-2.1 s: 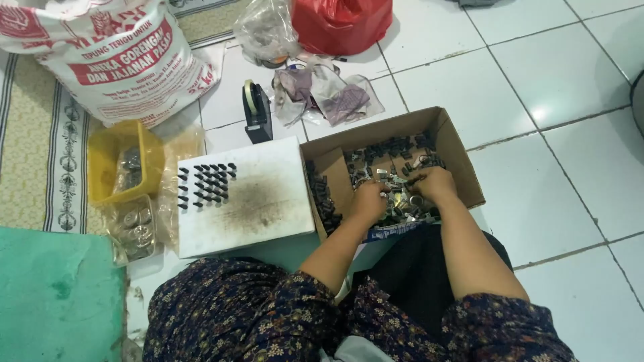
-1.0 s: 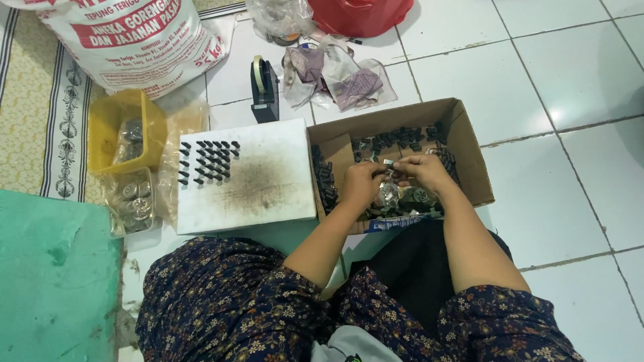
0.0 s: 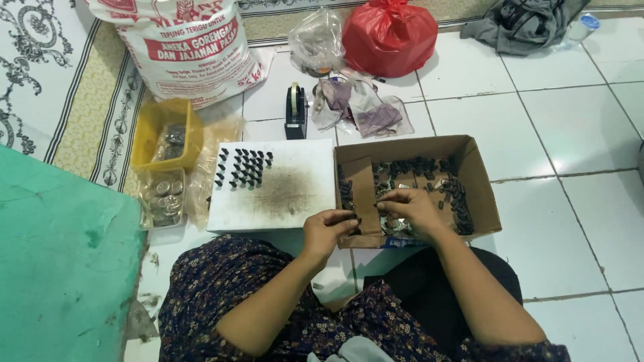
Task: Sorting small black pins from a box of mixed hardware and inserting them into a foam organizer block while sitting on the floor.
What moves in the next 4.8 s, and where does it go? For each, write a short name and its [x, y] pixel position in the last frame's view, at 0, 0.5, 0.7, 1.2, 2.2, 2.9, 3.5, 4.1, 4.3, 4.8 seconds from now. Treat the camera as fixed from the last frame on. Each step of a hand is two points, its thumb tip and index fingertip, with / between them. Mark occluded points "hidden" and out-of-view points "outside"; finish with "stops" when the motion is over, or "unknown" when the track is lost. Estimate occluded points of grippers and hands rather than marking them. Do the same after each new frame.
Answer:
small black pin: [378, 206] [349, 217] [343, 215] [334, 212] [331, 210] [277, 172] stops
left hand: [359, 223]/[353, 213] [347, 225]/[341, 215] [342, 221]/[337, 212] [332, 220]/[328, 211] [325, 212]/[324, 204] [267, 189]/[263, 182] [272, 190]/[270, 182] [295, 190]/[292, 182] [339, 205]/[341, 193] [405, 217]/[411, 213]
right hand: [380, 206]/[379, 199] [352, 217]/[353, 210] [346, 216]/[348, 208] [335, 218]/[334, 208] [326, 213]/[328, 207] [273, 174]/[275, 167] [274, 170]/[272, 162] [343, 168]/[343, 158] [415, 178]/[421, 169] [466, 196]/[466, 198]

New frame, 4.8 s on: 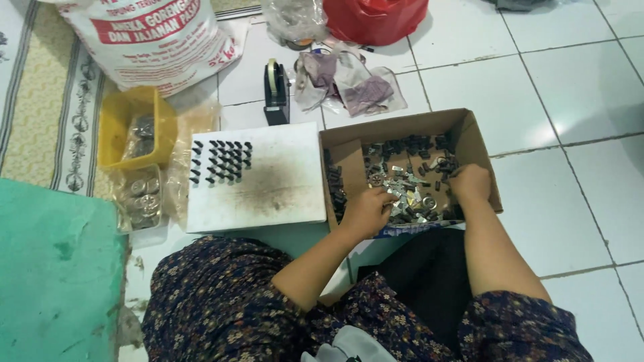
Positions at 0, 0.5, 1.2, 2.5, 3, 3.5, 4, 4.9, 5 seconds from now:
left hand: [388, 206]/[395, 202] [383, 208]/[385, 203] [380, 189]/[379, 175] [374, 176]/[363, 167] [358, 201]/[346, 188] [364, 207]/[356, 196] [361, 215]/[354, 203] [359, 211]/[351, 198] [356, 212]/[349, 199]
right hand: [456, 177]/[455, 178] [420, 186]/[415, 177] [401, 188]/[403, 180] [392, 199]/[387, 189] [386, 183]/[385, 179] [405, 198]/[406, 191] [402, 176]/[400, 170] [403, 181]/[410, 176] [412, 192]/[419, 185]

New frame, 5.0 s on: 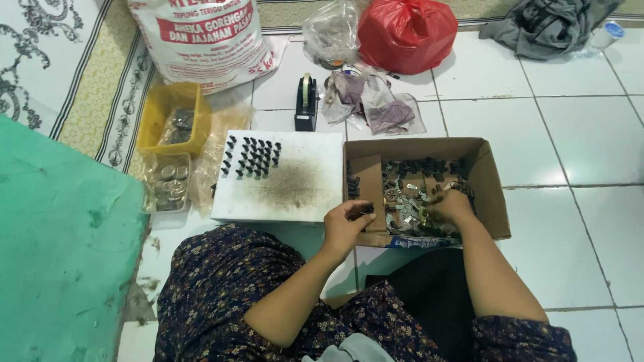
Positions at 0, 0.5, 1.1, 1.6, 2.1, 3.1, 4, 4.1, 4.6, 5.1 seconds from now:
small black pin: hidden hidden [387, 209] [355, 228] [343, 223] [338, 214] [277, 175] [276, 171] [273, 165] [270, 167]
left hand: [375, 216]/[369, 204] [370, 223]/[367, 209] [360, 228]/[354, 213] [353, 234]/[350, 222] [341, 228]/[339, 217] [335, 215]/[331, 206] [270, 183]/[268, 175] [268, 184]/[264, 176] [271, 184]/[266, 177] [272, 181]/[270, 175]
right hand: [425, 209]/[432, 204] [418, 197]/[415, 192] [390, 214]/[388, 207] [364, 231]/[366, 220] [350, 226]/[351, 219] [337, 215]/[339, 210] [277, 181]/[280, 172] [278, 176]/[279, 167] [277, 167]/[277, 162] [286, 170]/[284, 163]

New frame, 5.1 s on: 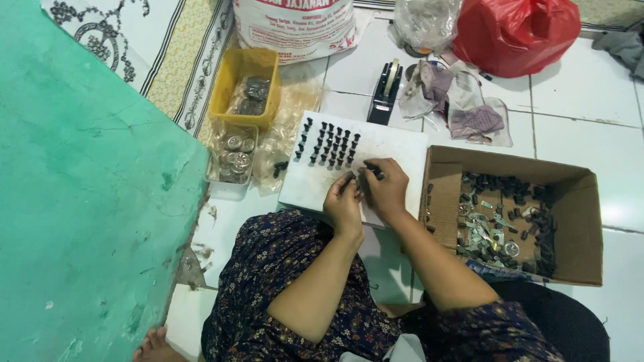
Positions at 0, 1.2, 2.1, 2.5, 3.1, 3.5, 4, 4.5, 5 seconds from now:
left hand: [357, 182]/[352, 173] [464, 230]/[463, 230] [468, 223]/[478, 217] [467, 226]/[471, 220] [470, 235]/[474, 229] [466, 235]/[472, 229] [463, 233]/[470, 227] [470, 230]/[480, 223] [481, 239]/[480, 228]
right hand: [366, 169]/[367, 162] [527, 238]/[525, 235] [510, 237]/[505, 227] [517, 229]/[513, 216] [501, 241]/[501, 232] [497, 255]/[495, 244] [476, 244]/[475, 238] [471, 241]/[475, 234] [513, 235]/[521, 224]

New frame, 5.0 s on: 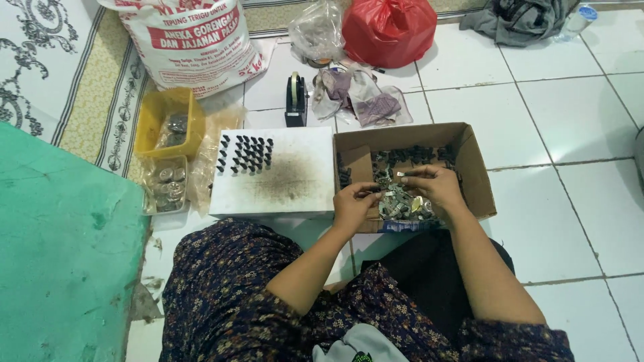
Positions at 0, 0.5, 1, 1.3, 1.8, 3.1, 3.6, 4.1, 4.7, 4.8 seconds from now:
small black pin: hidden [362, 198] [350, 210] [351, 214] [355, 216] [298, 188] [269, 176] [267, 166] stops
left hand: [379, 195]/[377, 186] [359, 208]/[355, 197] [347, 217]/[344, 208] [348, 221]/[346, 213] [352, 221]/[350, 213] [297, 190]/[293, 185] [264, 177]/[263, 174] [259, 174]/[256, 169] [264, 173]/[262, 168] [264, 173]/[262, 168]
right hand: [399, 183]/[406, 174] [368, 201]/[366, 190] [355, 215]/[350, 205] [357, 219]/[351, 209] [354, 221]/[354, 212] [296, 190]/[297, 183] [270, 180]/[272, 172] [267, 167]/[267, 162] [279, 168]/[278, 163] [285, 169]/[284, 163]

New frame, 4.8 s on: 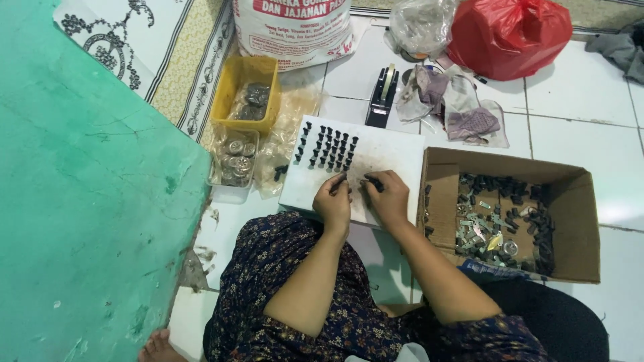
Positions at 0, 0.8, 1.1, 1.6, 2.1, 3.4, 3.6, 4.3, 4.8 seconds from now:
left hand: [346, 183]/[344, 176] [475, 241]/[482, 236] [465, 237]/[464, 239] [459, 237]/[458, 239] [479, 237]/[484, 225] [477, 226]/[474, 217] [474, 229]/[474, 221] [483, 234]/[479, 225] [479, 242]/[476, 231]
right hand: [366, 182]/[368, 176] [518, 245]/[525, 237] [490, 252]/[480, 240] [497, 245]/[491, 241] [492, 240]/[494, 230] [509, 236]/[506, 235] [511, 235]/[506, 235] [501, 230]/[504, 229] [493, 232]/[493, 226]

